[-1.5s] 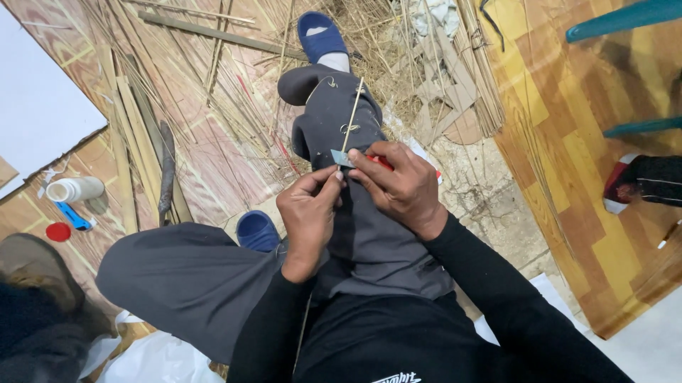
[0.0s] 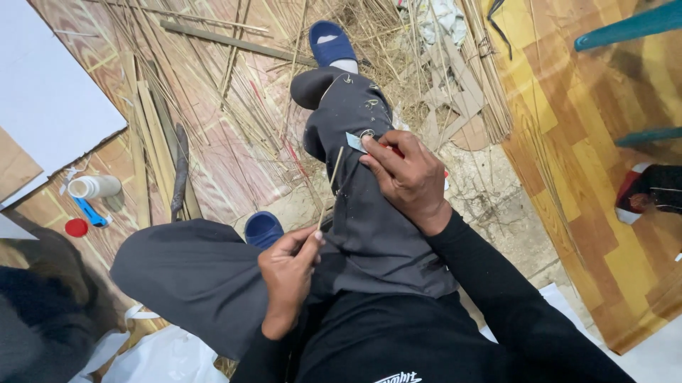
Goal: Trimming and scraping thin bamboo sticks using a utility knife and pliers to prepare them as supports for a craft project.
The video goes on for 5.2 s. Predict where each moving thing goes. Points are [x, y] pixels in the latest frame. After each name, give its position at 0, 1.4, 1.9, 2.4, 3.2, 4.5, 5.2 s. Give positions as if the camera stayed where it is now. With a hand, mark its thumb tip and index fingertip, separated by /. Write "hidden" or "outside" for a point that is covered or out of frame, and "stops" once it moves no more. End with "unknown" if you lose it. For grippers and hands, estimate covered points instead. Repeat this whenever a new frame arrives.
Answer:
thin bamboo stick: [310, 279] [270, 275] [288, 268] [323, 190] [345, 174] [335, 203] [316, 257]
red utility knife: [395, 157] [447, 174] [470, 190] [421, 148] [439, 146] [382, 150] [384, 149]
left hand: [316, 231]/[316, 223] [268, 239]/[267, 233] [294, 211]/[292, 203] [335, 143]/[334, 134] [361, 152]/[363, 146] [347, 161]/[347, 155] [330, 214]/[329, 205]
right hand: [365, 155]/[365, 140] [431, 160]/[437, 143] [452, 176]/[465, 155] [409, 142]/[418, 120] [424, 137]/[426, 120] [358, 155]/[357, 140] [366, 148]/[367, 131]

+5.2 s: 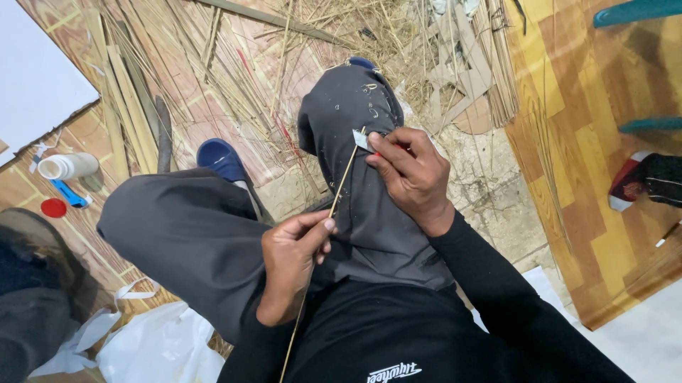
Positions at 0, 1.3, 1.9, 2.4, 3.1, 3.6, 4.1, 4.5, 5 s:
thin bamboo stick: [314, 266] [320, 253] [325, 220] [333, 206] [306, 272] [329, 222] [335, 216] [322, 256] [314, 247]
red utility knife: [391, 157] [395, 158] [387, 167] [393, 152] [406, 152] [424, 159] [398, 159] [398, 160] [410, 163]
left hand: [330, 220]/[328, 209] [335, 210]/[333, 199] [340, 174]/[338, 164] [348, 158]/[346, 149] [319, 223]/[314, 213] [348, 178]/[348, 167] [352, 171]/[350, 161] [337, 207]/[336, 196] [327, 195]/[324, 186]
right hand: [371, 155]/[374, 137] [367, 158]/[370, 142] [367, 166]/[368, 148] [365, 153]/[364, 137] [387, 142]/[386, 124] [405, 152]/[406, 133] [369, 164]/[370, 148] [371, 159]/[373, 141] [386, 155]/[390, 136]

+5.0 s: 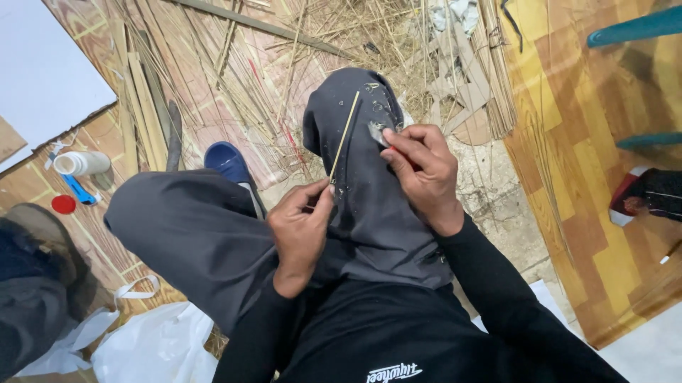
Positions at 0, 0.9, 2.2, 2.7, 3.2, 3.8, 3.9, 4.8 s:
thin bamboo stick: [314, 236] [330, 208] [331, 205] [323, 217] [328, 213] [328, 212] [329, 212] [309, 271]
red utility knife: [407, 155] [393, 167] [393, 166] [395, 164] [393, 169] [393, 169] [394, 169] [416, 149]
left hand: [328, 187]/[325, 178] [349, 167]/[346, 162] [342, 163]/[341, 155] [342, 172]/[340, 170] [347, 172]/[343, 164] [346, 174]/[344, 165] [346, 177]/[343, 166] [327, 224]/[327, 217]
right hand: [385, 148]/[388, 129] [359, 166]/[360, 152] [360, 164]/[357, 149] [361, 162]/[360, 146] [359, 167]/[357, 152] [359, 166]/[359, 151] [359, 166]/[358, 150] [379, 143]/[384, 126]

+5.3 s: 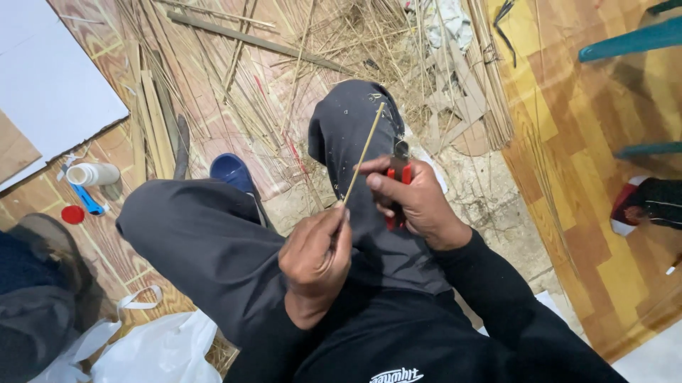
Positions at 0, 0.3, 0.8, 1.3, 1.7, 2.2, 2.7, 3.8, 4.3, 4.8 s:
thin bamboo stick: [329, 243] [333, 232] [334, 227] [343, 219] [354, 216] [353, 215] [339, 214] [335, 216] [338, 217] [358, 214]
red utility knife: [397, 186] [386, 183] [388, 176] [417, 169] [417, 159] [417, 159] [395, 166] [386, 162] [401, 163] [433, 183]
left hand: [345, 210]/[345, 206] [350, 205]/[350, 199] [351, 191]/[350, 184] [363, 180]/[360, 174] [371, 193]/[371, 188] [367, 192]/[368, 181] [354, 164]/[355, 156] [351, 167]/[351, 160] [353, 181]/[354, 171] [370, 198]/[374, 188]
right hand: [369, 178]/[364, 166] [355, 183]/[353, 177] [362, 166]/[362, 167] [395, 158]/[388, 147] [390, 154]/[394, 154] [395, 148]/[388, 150] [374, 169]/[369, 153] [367, 167]/[363, 153] [384, 166]/[384, 150] [420, 177]/[426, 160]

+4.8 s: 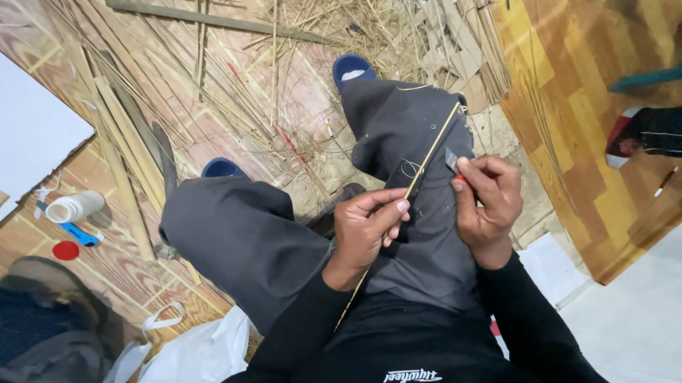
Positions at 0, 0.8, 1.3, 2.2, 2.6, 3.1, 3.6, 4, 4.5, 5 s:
thin bamboo stick: [392, 221] [372, 229] [363, 229] [366, 227] [366, 229] [363, 240] [366, 238] [364, 242] [351, 289] [359, 231]
red utility knife: [473, 181] [425, 187] [411, 176] [413, 177] [415, 176] [414, 182] [418, 177] [417, 182] [420, 179] [426, 185]
left hand: [403, 203]/[404, 190] [378, 188]/[374, 178] [368, 188]/[366, 178] [372, 185]/[369, 177] [372, 187]/[369, 178] [369, 202]/[366, 190] [372, 197]/[369, 186] [370, 205]/[367, 193] [357, 252]/[356, 238] [363, 192]/[361, 181]
right hand: [456, 176]/[462, 158] [404, 193]/[400, 181] [390, 183]/[385, 171] [393, 184]/[387, 173] [393, 184]/[389, 174] [391, 188]/[385, 176] [395, 183]/[391, 171] [393, 188]/[389, 177] [397, 185]/[394, 173] [401, 191]/[398, 179]

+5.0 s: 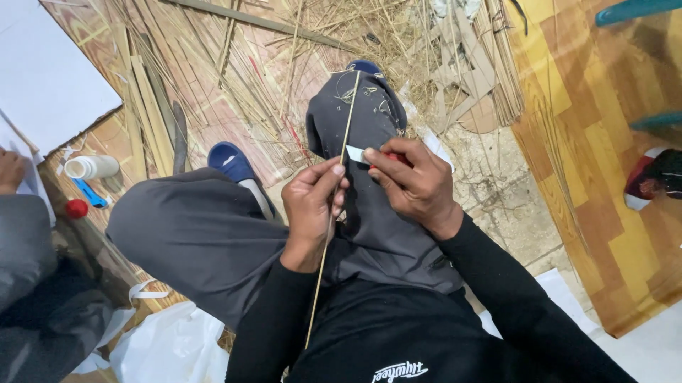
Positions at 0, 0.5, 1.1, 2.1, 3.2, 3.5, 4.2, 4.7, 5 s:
thin bamboo stick: [332, 209] [334, 211] [305, 284] [310, 270] [335, 241] [341, 249] [348, 249] [345, 224] [344, 218]
red utility knife: [395, 162] [390, 155] [397, 151] [395, 149] [397, 180] [404, 171] [415, 161] [414, 152] [406, 165]
left hand: [340, 170]/[341, 160] [349, 164]/[348, 156] [316, 235]/[319, 224] [321, 227]/[326, 218] [356, 209]/[356, 198] [361, 214]/[361, 204] [360, 218]/[360, 205] [358, 181]/[359, 172] [361, 174]/[360, 165]
right hand: [371, 167]/[368, 152] [366, 159]/[361, 146] [373, 155]/[371, 139] [371, 153]/[369, 137] [366, 171]/[368, 169] [375, 160]/[378, 156] [389, 149]/[389, 148] [400, 146]/[396, 123] [382, 170]/[376, 157]

